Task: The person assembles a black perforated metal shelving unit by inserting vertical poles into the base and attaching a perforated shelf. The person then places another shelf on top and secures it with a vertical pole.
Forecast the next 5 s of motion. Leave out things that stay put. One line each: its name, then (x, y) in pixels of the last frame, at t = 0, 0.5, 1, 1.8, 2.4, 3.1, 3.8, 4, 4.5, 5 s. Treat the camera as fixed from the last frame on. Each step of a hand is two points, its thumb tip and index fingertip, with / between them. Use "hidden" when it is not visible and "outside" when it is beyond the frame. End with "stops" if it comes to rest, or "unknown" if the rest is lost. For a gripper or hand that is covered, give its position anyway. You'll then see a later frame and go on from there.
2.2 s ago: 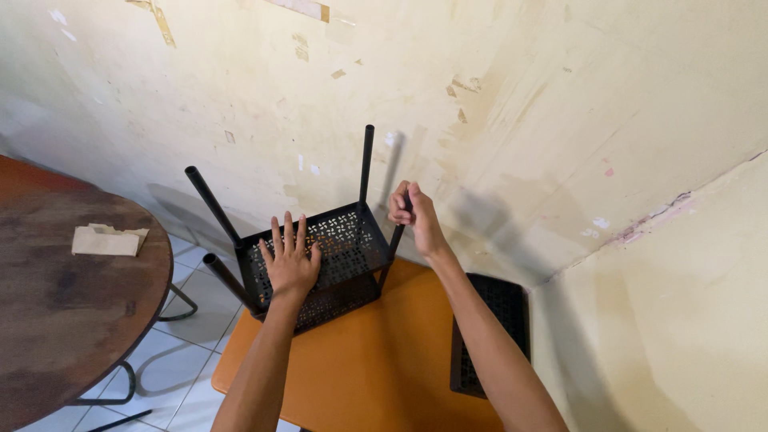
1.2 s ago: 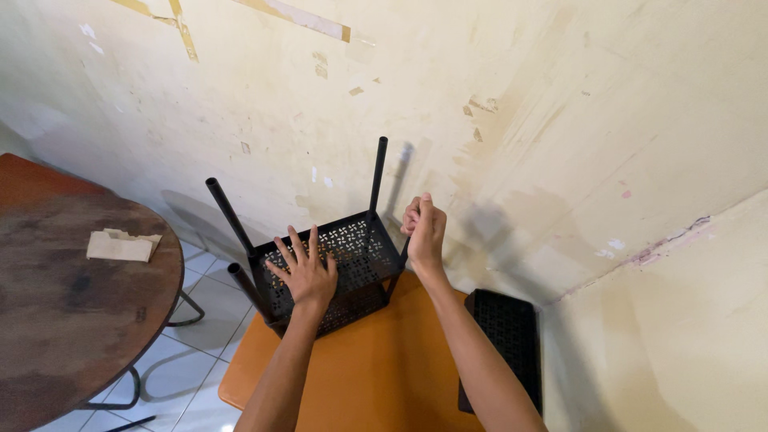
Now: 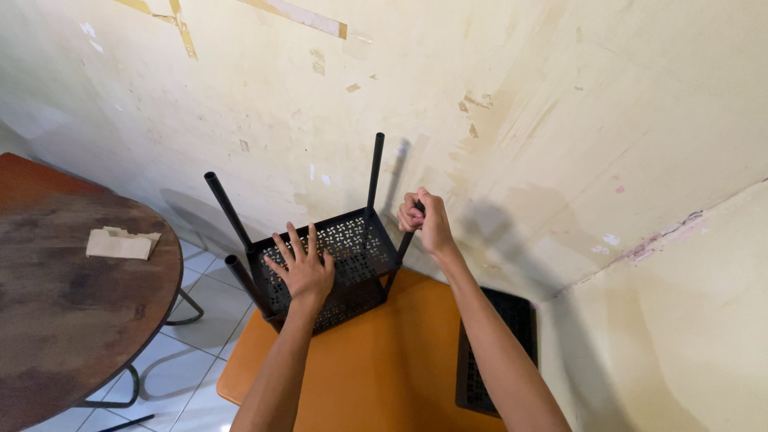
left hand: (326, 254)/(310, 225) (326, 255)/(310, 226) (325, 254)/(309, 225) (326, 254)/(310, 225) (322, 243)/(311, 237) (323, 236)/(319, 234) (323, 235)/(319, 233) (323, 235)/(319, 234) (323, 235)/(319, 233) (325, 242)/(319, 236)
right hand: (422, 186)/(423, 216) (429, 190)/(423, 222) (425, 188)/(411, 214) (426, 195)/(409, 218) (430, 183)/(415, 194) (392, 156)/(396, 184) (397, 153)/(390, 180) (393, 153)/(396, 179) (396, 152)/(388, 178) (396, 151)/(385, 173)

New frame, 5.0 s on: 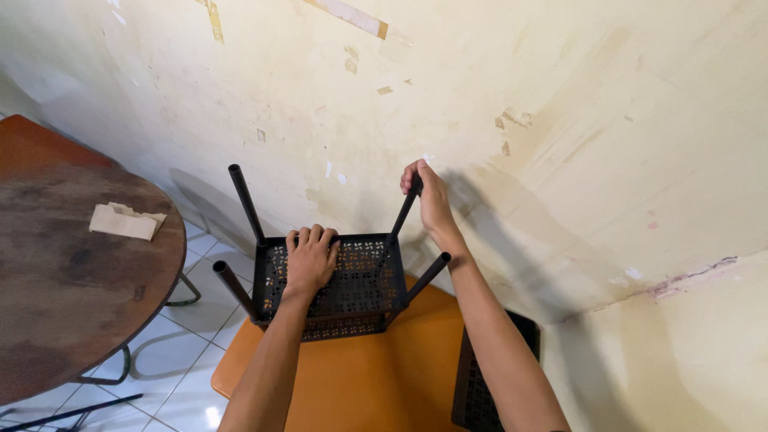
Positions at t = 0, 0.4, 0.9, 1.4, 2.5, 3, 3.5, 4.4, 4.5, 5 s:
black shelving unit with poles: (331, 283) (337, 289) (337, 289) (332, 285) (325, 261) (332, 263) stops
left hand: (337, 244)/(332, 237) (342, 232)/(339, 215) (252, 146)/(255, 128) (264, 189)/(261, 170) (281, 152)/(282, 139) (286, 187)/(290, 176) (285, 203)/(287, 196) (284, 201)/(287, 191) stops
right hand: (424, 160)/(410, 181) (425, 148)/(419, 145) (338, 191)/(346, 168) (365, 245)/(366, 228) (338, 258)/(356, 228) stops

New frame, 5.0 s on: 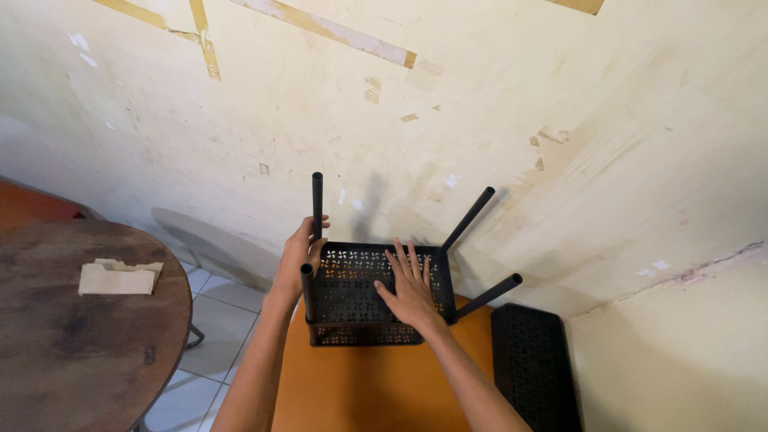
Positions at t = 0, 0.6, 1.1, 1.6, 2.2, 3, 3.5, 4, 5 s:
black shelving unit with poles: (377, 292) (376, 291) (381, 298) (419, 322) (420, 322) (422, 324) (421, 322) (417, 317) (379, 299)
left hand: (320, 237)/(322, 220) (323, 236)/(320, 226) (280, 232)/(312, 230) (317, 266)/(335, 285) (315, 283)/(329, 308) (314, 278)/(325, 306) (312, 277)/(327, 296) (396, 265)/(394, 254) (387, 268)/(378, 240)
right hand: (376, 283)/(387, 250) (376, 283)/(388, 251) (395, 275)/(398, 246) (543, 276)/(514, 261) (516, 246)/(509, 278) (520, 252)/(498, 275) (510, 245)/(507, 274) (499, 195)/(482, 185) (471, 178)/(468, 209)

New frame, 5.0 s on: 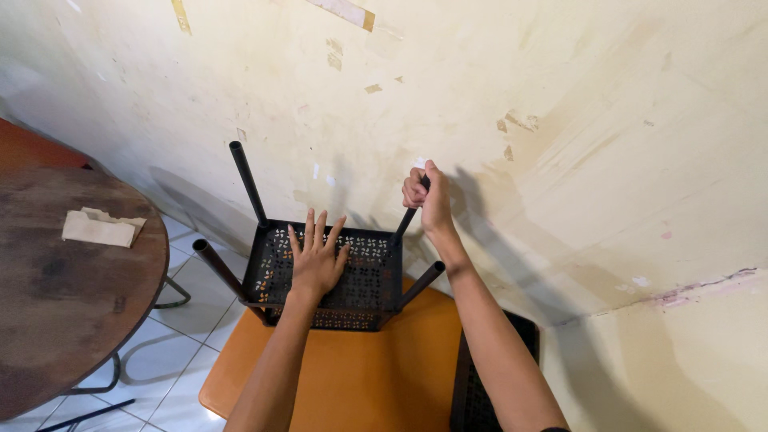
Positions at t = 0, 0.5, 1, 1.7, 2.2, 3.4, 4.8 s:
black shelving unit with poles: (326, 274) (326, 276) (330, 284) (332, 289) (320, 288) (317, 277) (348, 290)
left hand: (347, 246)/(342, 216) (346, 247)/(341, 218) (343, 255)/(333, 221) (229, 146)/(222, 136) (238, 151)/(245, 190) (227, 154)/(234, 195) (479, 265)/(491, 263)
right hand: (431, 158)/(426, 191) (429, 160)/(429, 189) (426, 156)/(414, 181) (432, 150)/(420, 173) (435, 158)/(425, 186) (437, 163)/(426, 192) (562, 280)/(542, 271)

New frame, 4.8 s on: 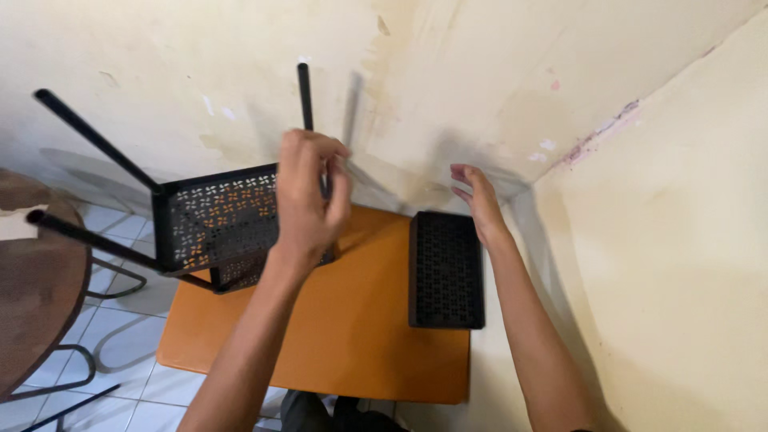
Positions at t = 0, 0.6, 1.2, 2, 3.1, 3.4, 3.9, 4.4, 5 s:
black shelving unit with poles: (234, 226) (257, 239) stops
black perforated shelf tray: (446, 270) (446, 270) (440, 264) (444, 239) (352, 89) (252, 114) (209, 135) (224, 129) (221, 101)
left hand: (333, 162)/(339, 155) (369, 156)/(374, 155) (416, 233)/(418, 212) (410, 244)/(407, 216) (225, 73)/outside (89, 153)/(39, 70) (72, 220)/(25, 174) (81, 212)/(46, 164) (57, 156)/(36, 102)
right hand: (471, 171)/(455, 168) (474, 231)/(466, 224) (456, 252)/(465, 241) (480, 246)/(491, 230) (368, 24)/outside (272, 34)/(251, 0) (333, 89)/(325, 99) (354, 114)/(346, 137) (353, 114)/(344, 124)

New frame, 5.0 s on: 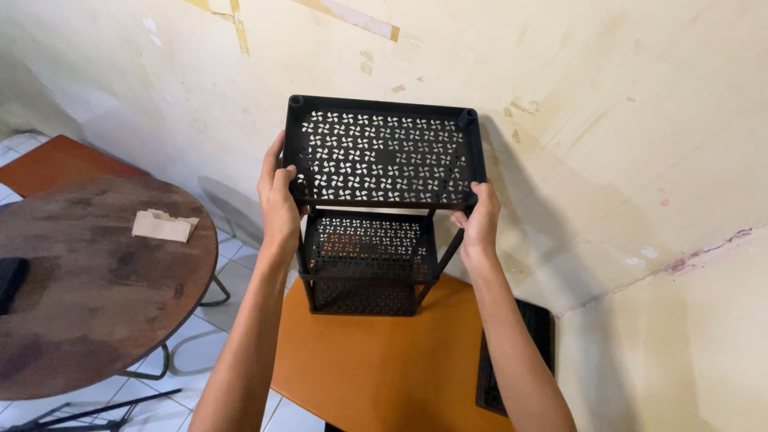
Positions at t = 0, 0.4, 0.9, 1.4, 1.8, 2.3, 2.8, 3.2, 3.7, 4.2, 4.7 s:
black perforated shelf tray: (384, 154) (378, 163) (370, 175) (372, 178) (377, 178) (375, 181) (377, 173) (387, 172) (389, 178) stops
left hand: (288, 168)/(285, 132) (276, 149)/(272, 123) (270, 157)/(275, 128) (279, 119)/(294, 126) (288, 121)/(304, 126) (290, 124)/(302, 125) (277, 146)/(274, 140) (290, 175)/(289, 167) (292, 179)/(291, 171) (294, 184)/(292, 162) (302, 112)/(278, 99)
right hand: (481, 182)/(470, 187) (479, 189)/(465, 199) (474, 168)/(462, 167) (459, 131)/(441, 134) (464, 132)/(446, 145) (459, 137)/(444, 143) (385, 201)/(382, 159) (367, 215)/(353, 201) (364, 218)/(354, 205) (365, 231)/(353, 207) (378, 231)/(355, 205)

